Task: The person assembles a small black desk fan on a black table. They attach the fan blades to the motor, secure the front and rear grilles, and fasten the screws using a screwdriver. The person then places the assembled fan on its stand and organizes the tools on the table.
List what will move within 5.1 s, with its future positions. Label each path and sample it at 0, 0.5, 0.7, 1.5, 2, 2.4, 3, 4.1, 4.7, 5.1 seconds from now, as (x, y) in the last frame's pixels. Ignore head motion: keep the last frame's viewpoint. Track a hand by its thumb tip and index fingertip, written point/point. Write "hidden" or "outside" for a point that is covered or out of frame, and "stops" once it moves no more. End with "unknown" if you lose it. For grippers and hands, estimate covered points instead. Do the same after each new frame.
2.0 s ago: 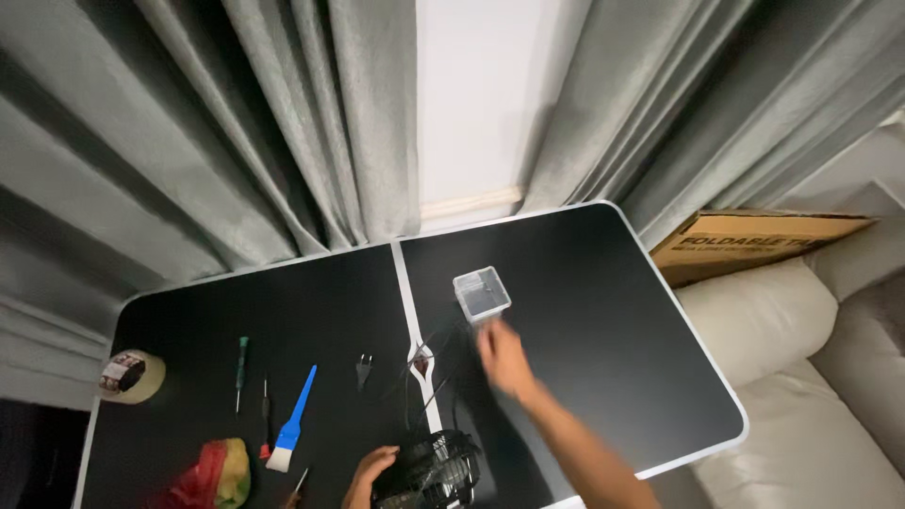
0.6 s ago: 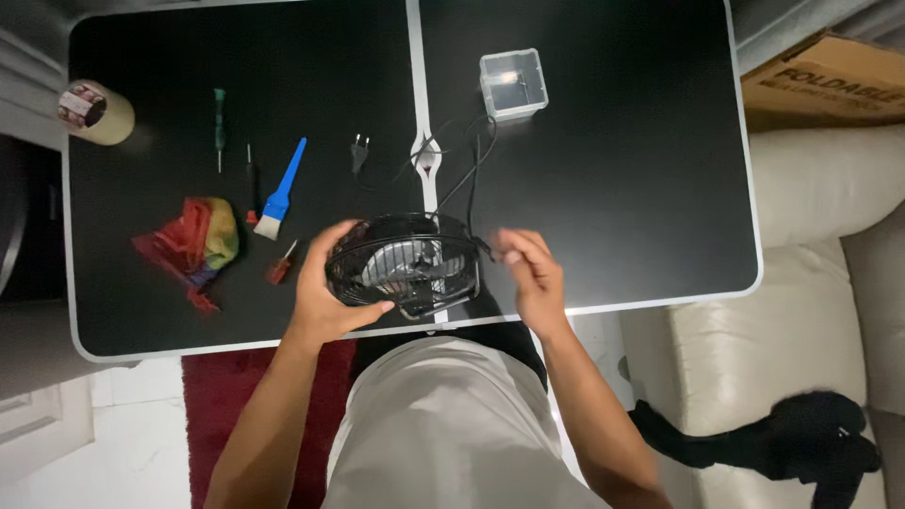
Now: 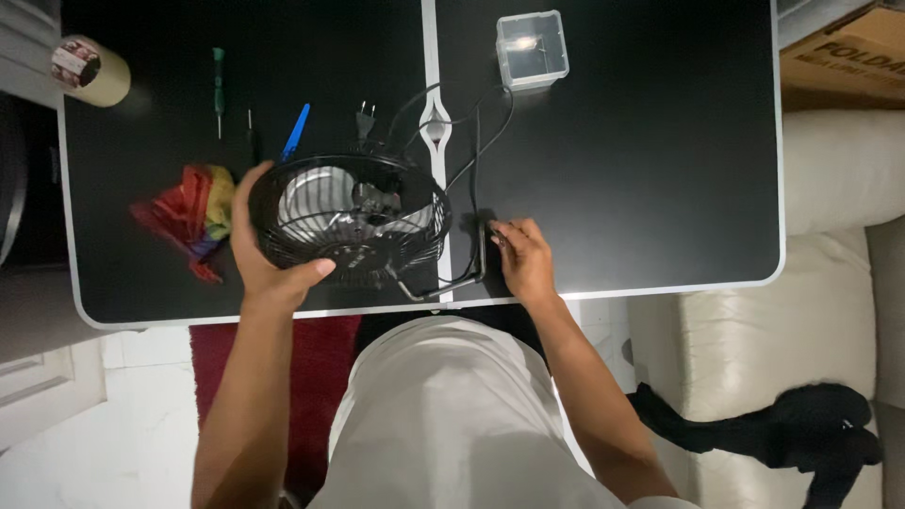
small black desk fan: (349, 219) (438, 255) (440, 261) (442, 259) (441, 258) (442, 260) (442, 261) (443, 262) (441, 259) (438, 247)
left hand: (336, 256)/(274, 161) (422, 291)/(411, 228) (419, 295)/(415, 234) (415, 290)/(420, 232) (413, 292)/(418, 232) (414, 294)/(419, 234) (414, 292)/(419, 238) (416, 295)/(421, 238) (415, 294)/(420, 235) (418, 282)/(417, 209)
right hand: (499, 235)/(494, 221) (506, 236)/(502, 222) (503, 238)/(501, 224) (499, 240)/(498, 223) (517, 242)/(516, 234) (501, 248)/(501, 239) stops

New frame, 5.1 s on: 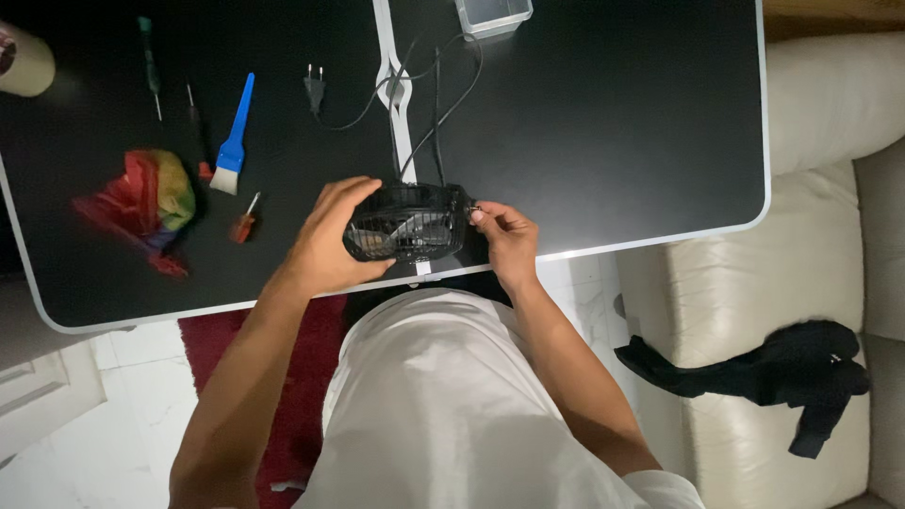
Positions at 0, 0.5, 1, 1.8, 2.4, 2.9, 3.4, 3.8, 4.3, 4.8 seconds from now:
left hand: (388, 260)/(377, 183) (388, 254)/(378, 167) (387, 254)/(378, 166) (387, 260)/(381, 183) (386, 263)/(378, 192) (389, 276)/(383, 205) (389, 276)/(384, 207) stops

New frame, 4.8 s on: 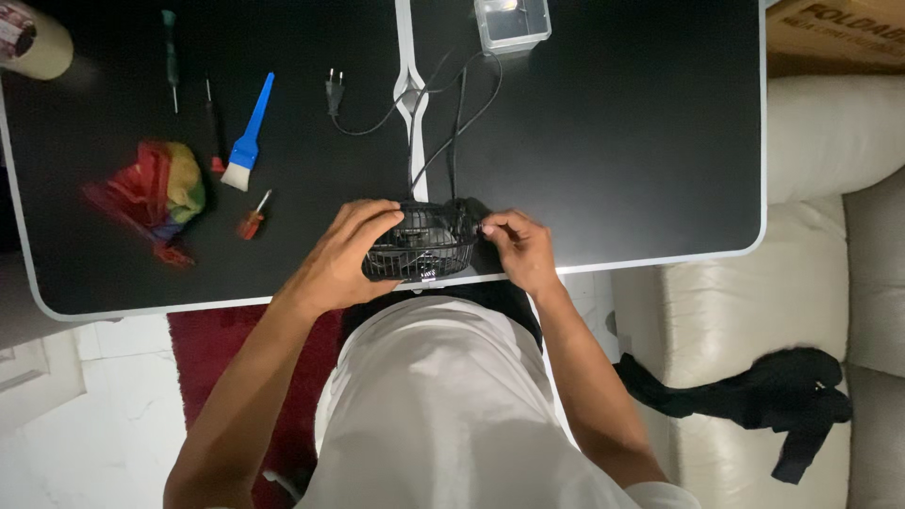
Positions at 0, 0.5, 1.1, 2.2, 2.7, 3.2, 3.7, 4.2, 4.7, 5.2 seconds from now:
small black desk fan: (419, 242) (420, 247) (405, 252) (392, 261) (430, 239) (442, 244) (435, 244) stops
short red-orange screwdriver: (253, 219) (253, 219) (253, 219) (309, 226) (505, 218) (536, 232) (527, 222) stops
left hand: (397, 283)/(401, 216) (399, 288)/(405, 223) (399, 302)/(393, 221) (327, 234)/(306, 224) (457, 283)/(437, 176) (429, 312)/(452, 206) (422, 299)/(441, 210) (420, 296)/(442, 214) (415, 298)/(443, 221) (412, 296)/(439, 221)
right hand: (484, 227)/(484, 224) (484, 229)/(485, 227) (489, 227)/(485, 211) (443, 248)/(443, 228) (519, 236)/(525, 212) (555, 238)/(545, 226) (546, 225)/(533, 217) (546, 218)/(531, 214) (539, 198)/(524, 214) (539, 216)/(529, 199)

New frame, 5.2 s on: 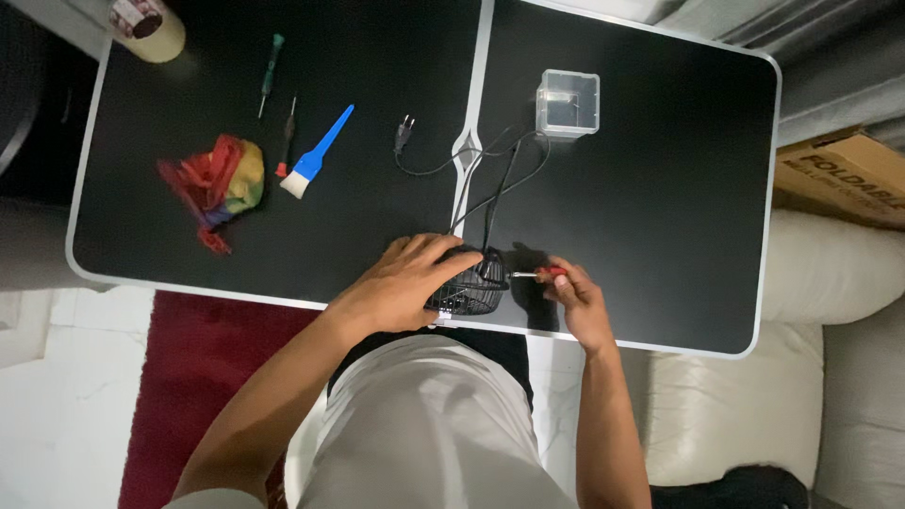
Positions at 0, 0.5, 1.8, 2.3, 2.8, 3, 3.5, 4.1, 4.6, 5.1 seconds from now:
right hand: (557, 276)/(549, 260) (555, 272)/(548, 256) (569, 284)/(563, 282) (572, 279)/(568, 281) (571, 280)/(573, 284) (572, 278)/(568, 283) (570, 282)/(570, 286) (572, 283)/(573, 291) (572, 283)/(568, 287) (572, 286)/(566, 284)

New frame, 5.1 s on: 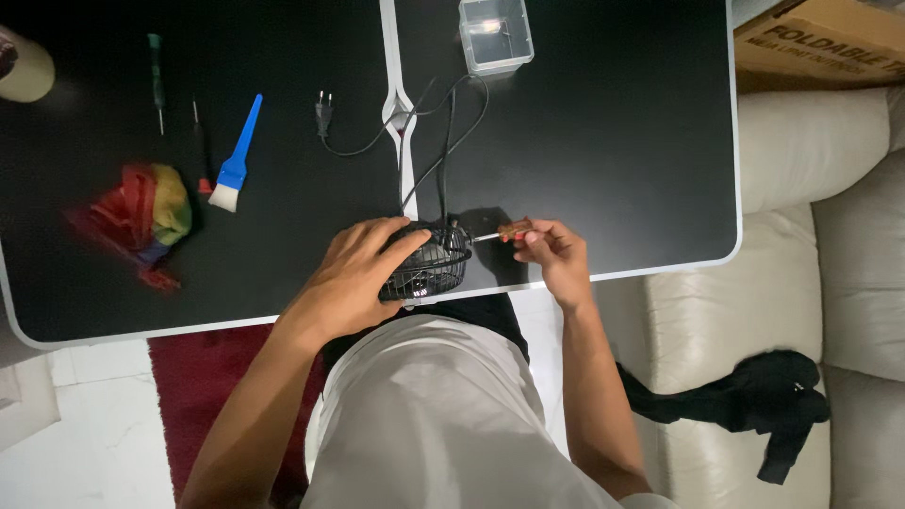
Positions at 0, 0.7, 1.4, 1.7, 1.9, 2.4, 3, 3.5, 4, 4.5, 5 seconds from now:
right hand: (531, 229)/(525, 229) (536, 227)/(527, 233) (533, 228)/(531, 241) (532, 225)/(535, 237) (533, 230)/(525, 233) (528, 221)/(538, 242) (529, 228)/(519, 222) (527, 226)/(517, 226) (524, 221)/(519, 224) (523, 223)/(524, 227) (516, 230)/(505, 238)

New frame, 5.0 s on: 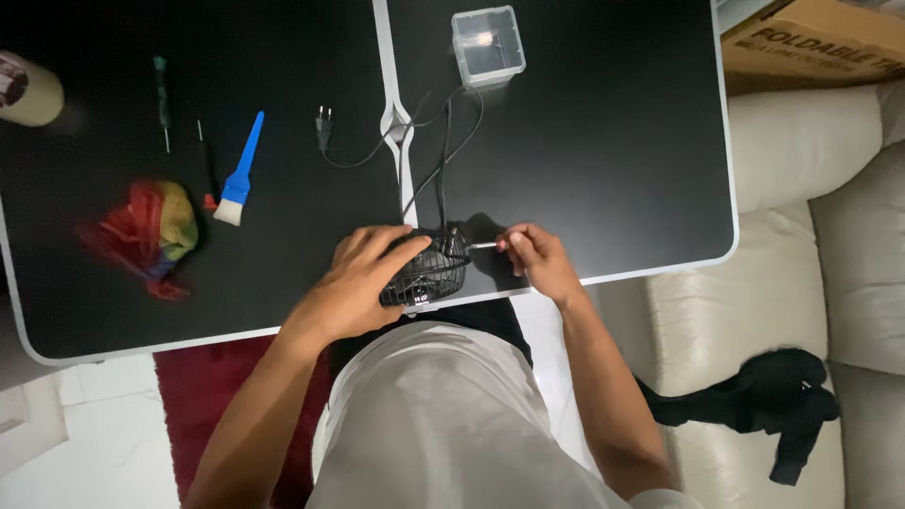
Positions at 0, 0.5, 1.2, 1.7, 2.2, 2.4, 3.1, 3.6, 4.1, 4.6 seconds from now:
small black desk fan: (420, 267) (416, 269) (413, 268) (415, 264) (414, 261) (414, 261) (418, 263) (418, 261) (417, 257) (406, 240)
short red-orange screwdriver: (501, 245) (497, 242) (495, 249) (491, 248) (495, 243) (493, 246) (489, 251) (498, 247) (493, 247) (505, 44)
left hand: (400, 311)/(426, 241) (395, 311)/(423, 238) (391, 311)/(422, 237) (392, 307)/(426, 239) (388, 306)/(422, 238) (389, 303)/(424, 240) (390, 304)/(425, 244) (390, 306)/(425, 245) (387, 301)/(423, 239) (409, 304)/(423, 219)
right hand: (512, 234)/(503, 242) (499, 249)/(499, 242) (496, 250)/(500, 252) (488, 255)/(485, 249) (496, 256)/(491, 237) (493, 252)/(488, 237) (486, 255)/(484, 256) (498, 256)/(498, 239) (498, 249)/(487, 248) (505, 51)/(514, 51)

